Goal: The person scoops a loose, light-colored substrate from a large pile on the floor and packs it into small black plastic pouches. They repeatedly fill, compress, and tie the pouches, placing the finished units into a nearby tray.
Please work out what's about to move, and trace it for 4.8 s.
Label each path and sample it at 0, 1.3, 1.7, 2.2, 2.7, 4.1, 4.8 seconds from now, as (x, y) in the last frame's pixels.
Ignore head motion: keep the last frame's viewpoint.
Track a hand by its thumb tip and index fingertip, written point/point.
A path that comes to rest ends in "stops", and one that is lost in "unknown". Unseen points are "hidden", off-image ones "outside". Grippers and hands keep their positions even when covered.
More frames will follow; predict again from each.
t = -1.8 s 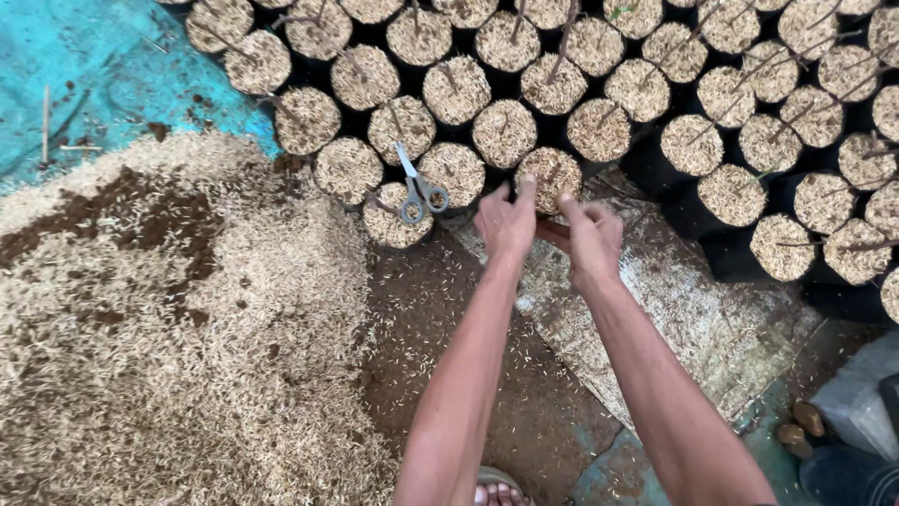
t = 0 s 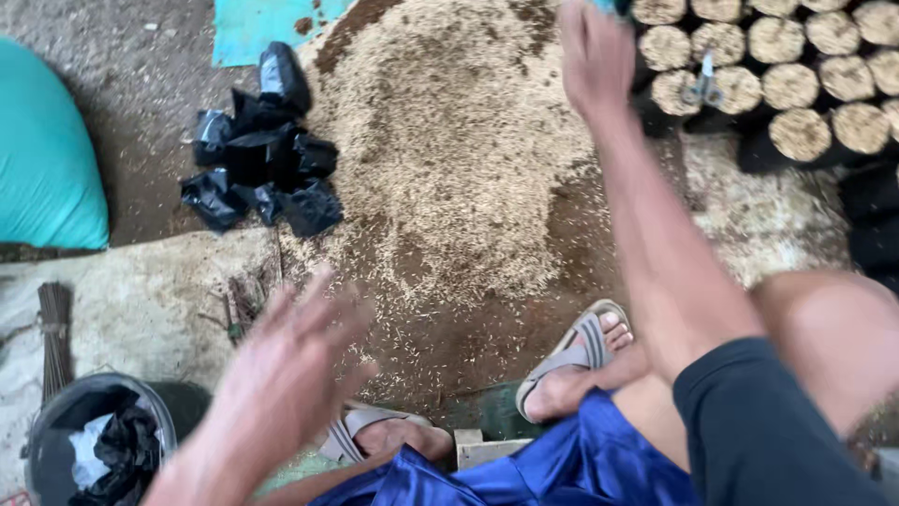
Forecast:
black plastic pouch: (312, 208) (189, 188) (63, 273) outside outside (38, 308) (186, 310)
empty black plastic pouch: (315, 155) (315, 155) (315, 155) (315, 155) (315, 155) (332, 152) (264, 209)
left hand: (370, 374)/(365, 311) (256, 350)/(235, 310) (233, 311)/(191, 275) (84, 414)/(65, 398) (76, 419)/(50, 395) (165, 369)/(152, 343) (267, 330)/(266, 333)

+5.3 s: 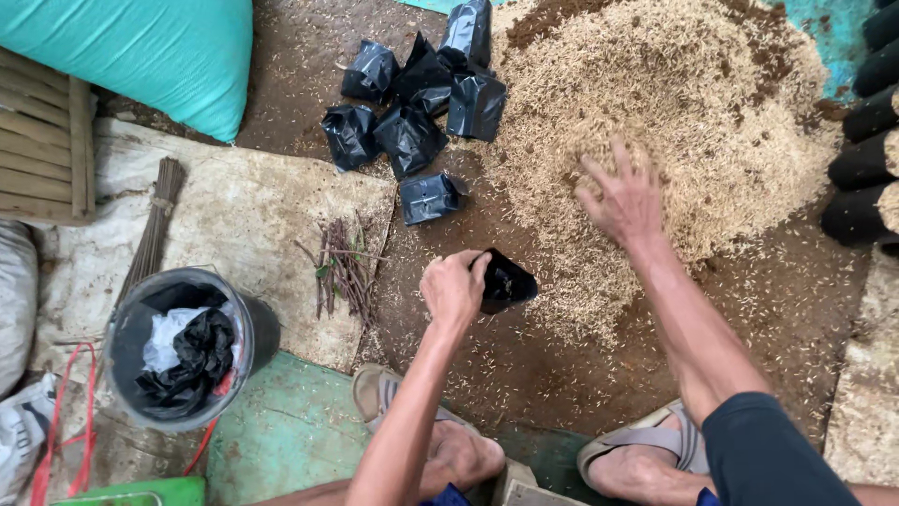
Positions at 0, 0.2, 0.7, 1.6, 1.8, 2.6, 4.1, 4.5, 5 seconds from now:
black plastic pouch: (504, 282) (514, 263) (521, 252) (513, 260) (512, 260) (515, 264) (523, 252) stops
left hand: (485, 256)/(479, 253) (492, 242)/(489, 241) (505, 239)/(507, 241) (496, 258)/(488, 241) (493, 256)/(483, 240) (495, 248)/(492, 249) (491, 262)/(484, 242) (504, 262)/(495, 261) (494, 249)/(483, 244)
right hand: (582, 192)/(584, 166) (613, 181)/(615, 173) (614, 200)/(575, 186) (560, 213)/(572, 176) (595, 199)/(589, 183) (569, 215)/(554, 215) (558, 246)/(556, 250) (545, 252)/(543, 243) (535, 228)/(525, 219)

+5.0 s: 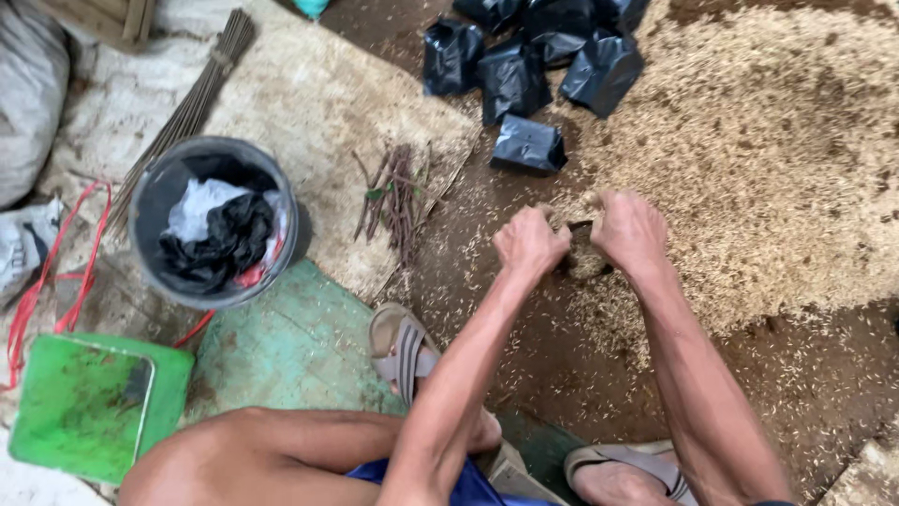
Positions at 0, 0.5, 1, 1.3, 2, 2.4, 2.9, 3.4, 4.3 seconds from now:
thin brown stem cutting: hidden (430, 163) (429, 168) (529, 162) (599, 236) (611, 231) (606, 227) hidden hidden
left hand: (552, 232)/(541, 222) (437, 232)/(432, 199) (434, 241)/(434, 207) (438, 231)/(435, 203) (602, 227)/(608, 209) (601, 231)/(601, 222) (599, 228)/(598, 222) (596, 233)/(596, 228) (593, 234)/(592, 229)
right hand: (604, 225)/(597, 212) (439, 189)/(435, 180) (441, 187)/(443, 181) (518, 187)/(524, 178) (590, 242)/(594, 239) (619, 240)/(623, 231) (661, 236)/(675, 233) (714, 220)/(672, 218) (580, 281)/(586, 270)

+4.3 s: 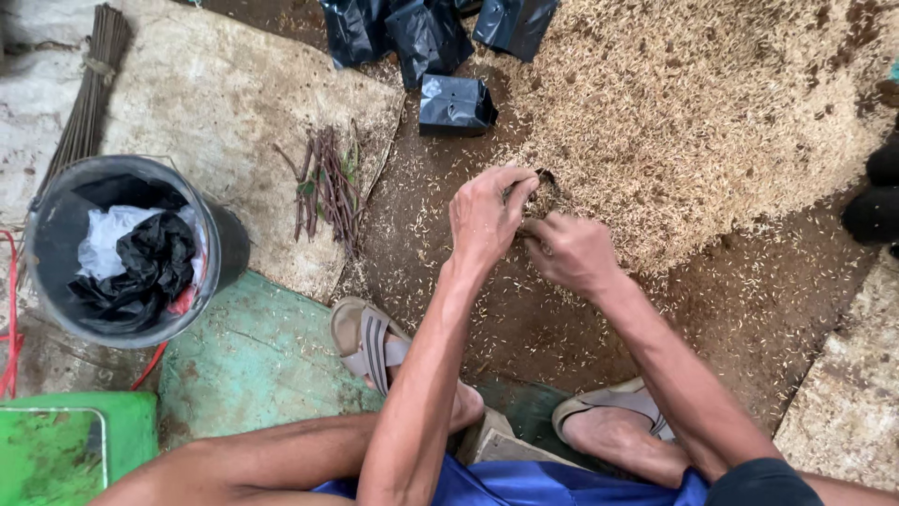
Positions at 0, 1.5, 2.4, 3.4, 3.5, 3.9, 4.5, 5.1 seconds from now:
left hand: (531, 183)/(530, 178) (530, 188)/(528, 181) (541, 202)/(542, 195) (494, 189)/(491, 202) (495, 192)/(492, 198) (511, 208)/(493, 187) (513, 214)/(498, 182) (523, 216)/(526, 192)
right hand: (533, 235)/(537, 222) (574, 174)/(581, 155) (545, 224)/(547, 186) (567, 196)/(574, 214) (565, 195)/(570, 208) (530, 199)/(541, 202) (576, 180)/(578, 170) (613, 192)/(617, 191)

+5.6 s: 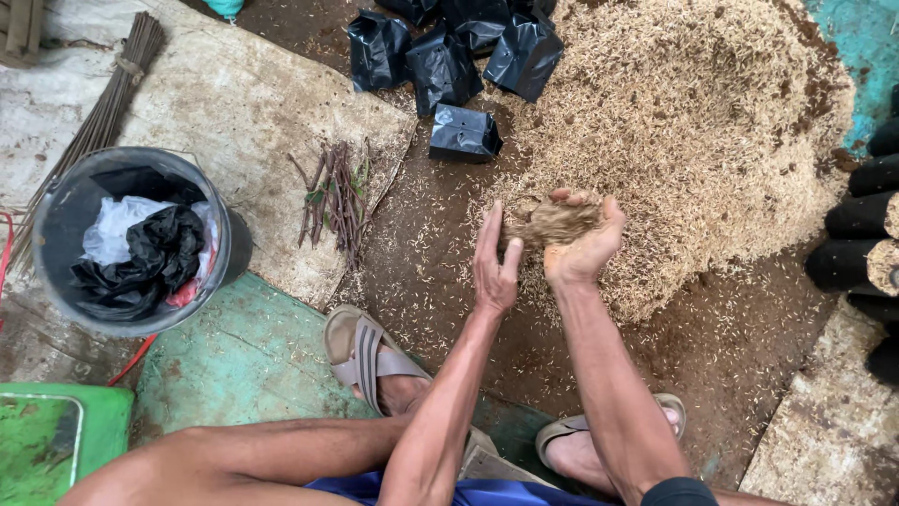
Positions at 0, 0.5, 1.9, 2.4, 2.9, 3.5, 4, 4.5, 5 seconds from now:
black plastic pouch: (525, 228) (525, 228) (519, 237) (484, 190) (516, 213) (551, 224) (554, 217) (551, 227) (556, 229)
left hand: (515, 240)/(495, 202) (509, 229)/(518, 204) (491, 209)/(490, 214) (445, 186)/(451, 214) (476, 209)/(483, 231) (532, 229)/(521, 196) (538, 231)/(552, 200) (529, 243)/(503, 205) (536, 239)/(533, 211)
right hand: (615, 196)/(586, 195) (559, 226)/(574, 206) (533, 264)/(528, 276) (545, 182)/(563, 154) (580, 196)/(573, 181) (570, 232)/(573, 205) (558, 241)/(564, 213) (545, 250)/(571, 177) (565, 240)/(574, 209)

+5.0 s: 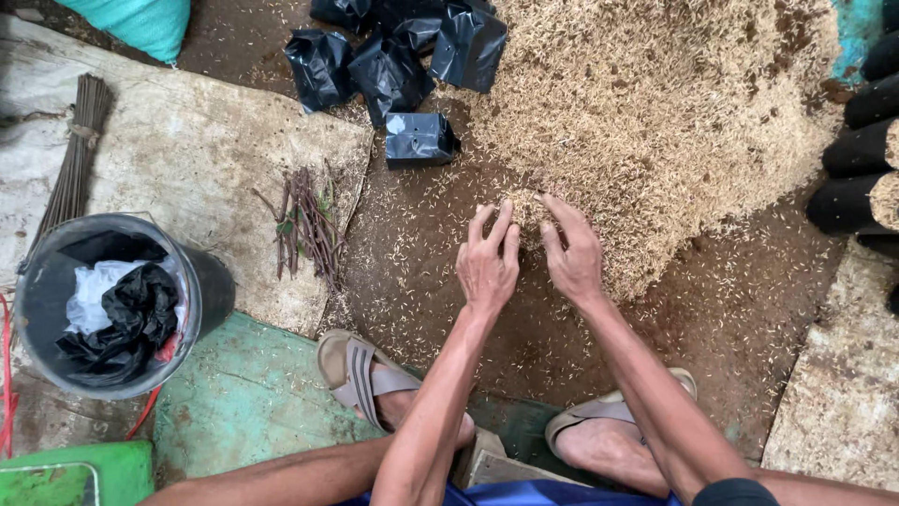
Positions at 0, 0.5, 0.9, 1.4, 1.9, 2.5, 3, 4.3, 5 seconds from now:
left hand: (512, 230)/(505, 203) (510, 217)/(510, 211) (502, 216)/(487, 223) (500, 215)/(490, 213) (509, 203)/(506, 199) (513, 236)/(493, 214) (521, 246)/(493, 213) (508, 236)/(507, 224) (515, 232)/(517, 218)
right hand: (542, 226)/(547, 193) (538, 222)/(537, 218) (543, 219)/(553, 225) (548, 216)/(551, 223) (534, 209)/(533, 208) (535, 237)/(541, 213) (534, 246)/(539, 210) (544, 216)/(535, 200) (547, 210)/(543, 217)

